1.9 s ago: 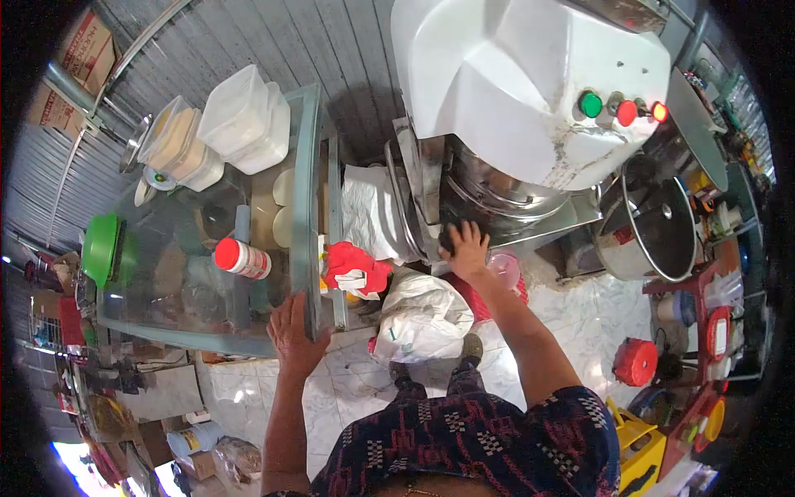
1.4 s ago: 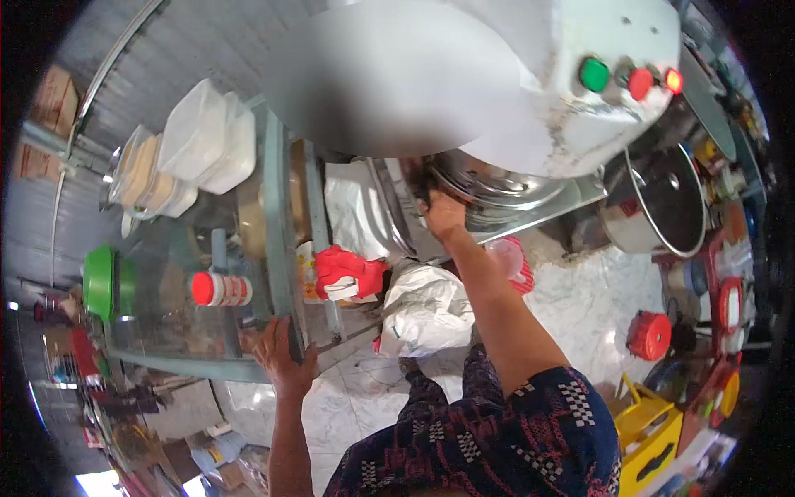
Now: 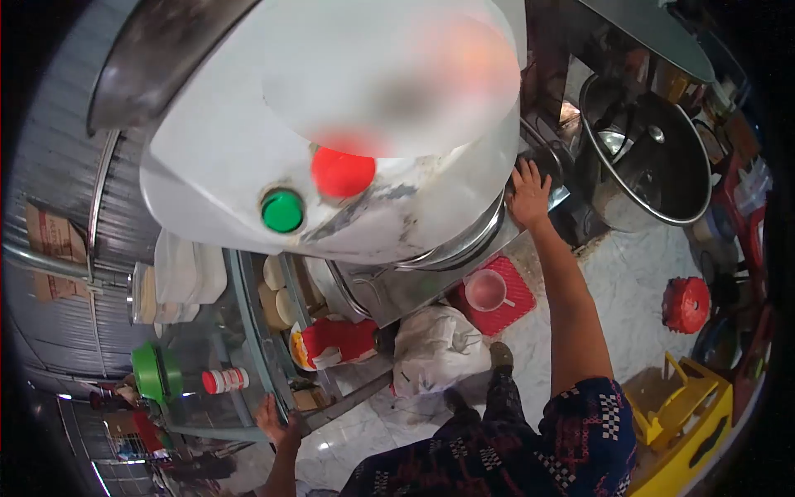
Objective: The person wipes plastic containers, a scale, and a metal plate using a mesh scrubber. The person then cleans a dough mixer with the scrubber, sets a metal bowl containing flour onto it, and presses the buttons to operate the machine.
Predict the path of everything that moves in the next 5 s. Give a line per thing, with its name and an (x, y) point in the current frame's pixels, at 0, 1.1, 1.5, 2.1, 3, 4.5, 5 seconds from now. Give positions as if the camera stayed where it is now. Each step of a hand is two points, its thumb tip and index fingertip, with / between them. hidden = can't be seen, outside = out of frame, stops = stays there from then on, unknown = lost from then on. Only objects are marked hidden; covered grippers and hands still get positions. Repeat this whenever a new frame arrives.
dark mesh scrubber: (527, 168) (444, 303) (370, 233) (527, 28) outside outside (188, 200)
left hand: (291, 416)/(271, 396) (288, 422)/(269, 405) (289, 420)/(270, 406) (292, 421)/(272, 402) (292, 421)/(270, 402) (289, 419)/(267, 405) (290, 424)/(266, 411)
right hand: (508, 193)/(513, 166) (432, 311)/(437, 291) (348, 264)/(348, 234) (525, 18)/(509, 26) outside outside (211, 225)/(166, 204)

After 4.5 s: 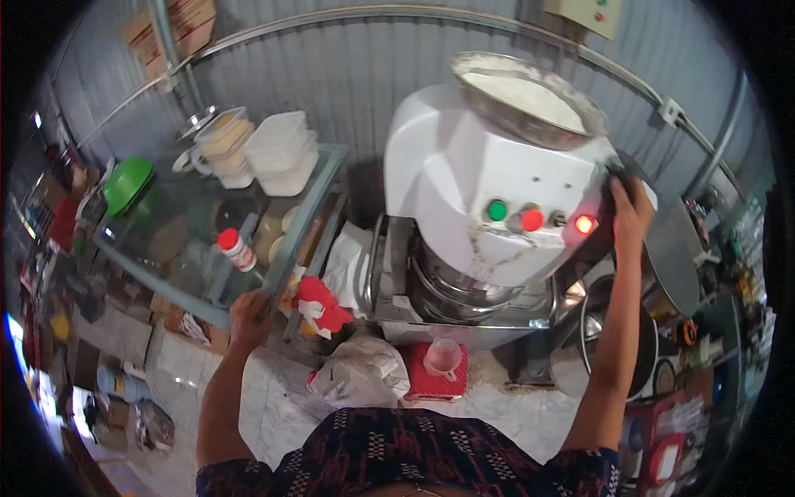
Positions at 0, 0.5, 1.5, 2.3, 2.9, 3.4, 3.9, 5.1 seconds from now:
dark mesh scrubber: (617, 180) (457, 160) (444, 258) (407, 89) (399, 222) (588, 176) (593, 171) (534, 115)
metal bowl of flour: (528, 101) (528, 101) (528, 101) (528, 101) (528, 101) (528, 101) (525, 100) (241, 201)
left hand: (268, 320)/(265, 296) (265, 325)/(259, 299) (261, 323)/(255, 300) (258, 320)/(255, 298) (261, 322)/(257, 300) (395, 147)/(396, 132) (479, 87)/(476, 88) (150, 238)/(173, 206)
right hand: (617, 179)/(617, 170) (445, 178)/(438, 144) (436, 275)/(428, 263) (387, 109)/(396, 108) (405, 255)/(397, 244) (578, 200)/(584, 169) (586, 179)/(601, 156) (524, 109)/(535, 111)

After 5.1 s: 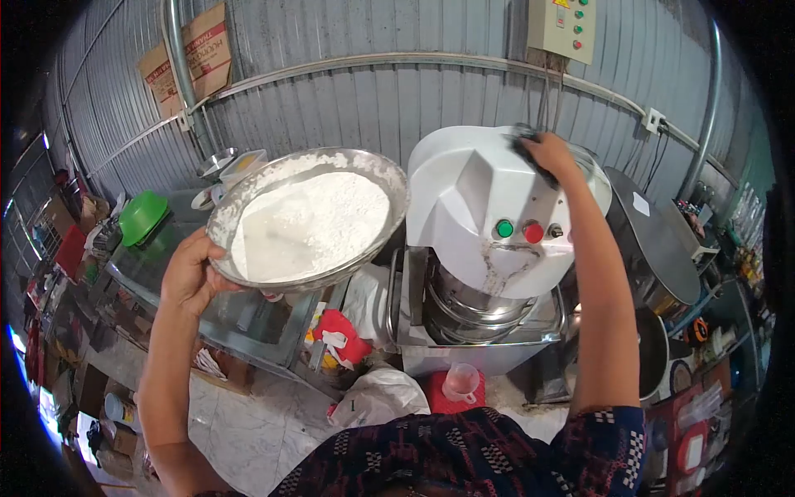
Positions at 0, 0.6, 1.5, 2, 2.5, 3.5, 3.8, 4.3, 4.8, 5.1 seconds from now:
dark mesh scrubber: (529, 147) (545, 143) (512, 173) (496, 186) (574, 154) (601, 193) (583, 244) (561, 325) (476, 406) (452, 432)
metal bowl of flour: (308, 220) (429, 187) (460, 193) (465, 119) (512, 118) (549, 142) (550, 143) (535, 143) stops
left hand: (220, 246)/(239, 223) (310, 210)/(333, 190) (345, 208)/(368, 181) (375, 126)/(387, 122) (451, 109)/(453, 110) (518, 136)/(511, 135) (525, 131)/(516, 137) (407, 325)/(404, 322) (272, 285)/(244, 267) (276, 281)/(258, 271)
right hand: (521, 143)/(530, 143) (532, 153)/(506, 131) (493, 189)/(456, 164) (495, 183)/(497, 159) (573, 154)/(579, 157) (608, 189)/(596, 195) (596, 233)/(586, 243) (565, 318)/(559, 317) (475, 399)/(475, 397) (455, 423)/(455, 420)

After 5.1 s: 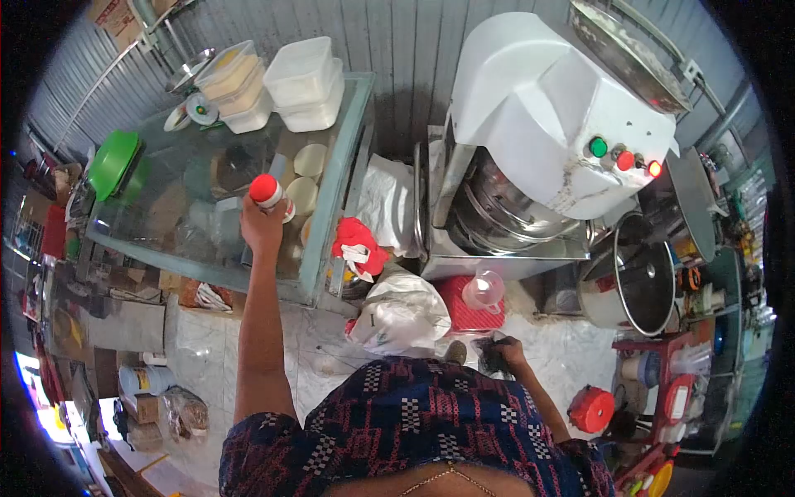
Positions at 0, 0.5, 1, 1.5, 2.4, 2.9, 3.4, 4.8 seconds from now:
dark mesh scrubber: (492, 357) (538, 383) hidden hidden (530, 372) (546, 387) (555, 381) (548, 359)
white bottle with red cap: (270, 198) (365, 183) (450, 201) stops
gray plastic pipe: (276, 171) (276, 171) (276, 171) (276, 171) (440, 260) (475, 239) (476, 226) (479, 230)
left hand: (284, 201)/(259, 191) (384, 193)/(358, 177) (462, 206)/(443, 193) (334, 202)/(329, 199) (410, 319)/(400, 315) (469, 269)/(462, 275) (467, 249)/(465, 248) (451, 340)/(450, 343)
right hand: (495, 348)/(493, 343) (538, 386)/(540, 385) unknown

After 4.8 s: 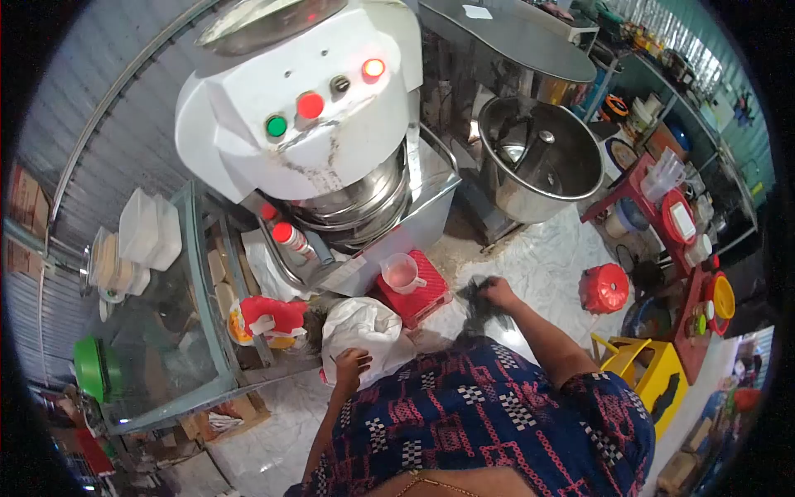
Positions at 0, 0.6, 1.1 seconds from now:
dark mesh scrubber: (478, 301) (545, 171) (496, 153)
left hand: (360, 348)/(363, 350) (435, 90)/(416, 48) (408, 76)/(383, 30)
right hand: (480, 293)/(483, 287) (545, 171)/(550, 163) (494, 156)/(500, 152)

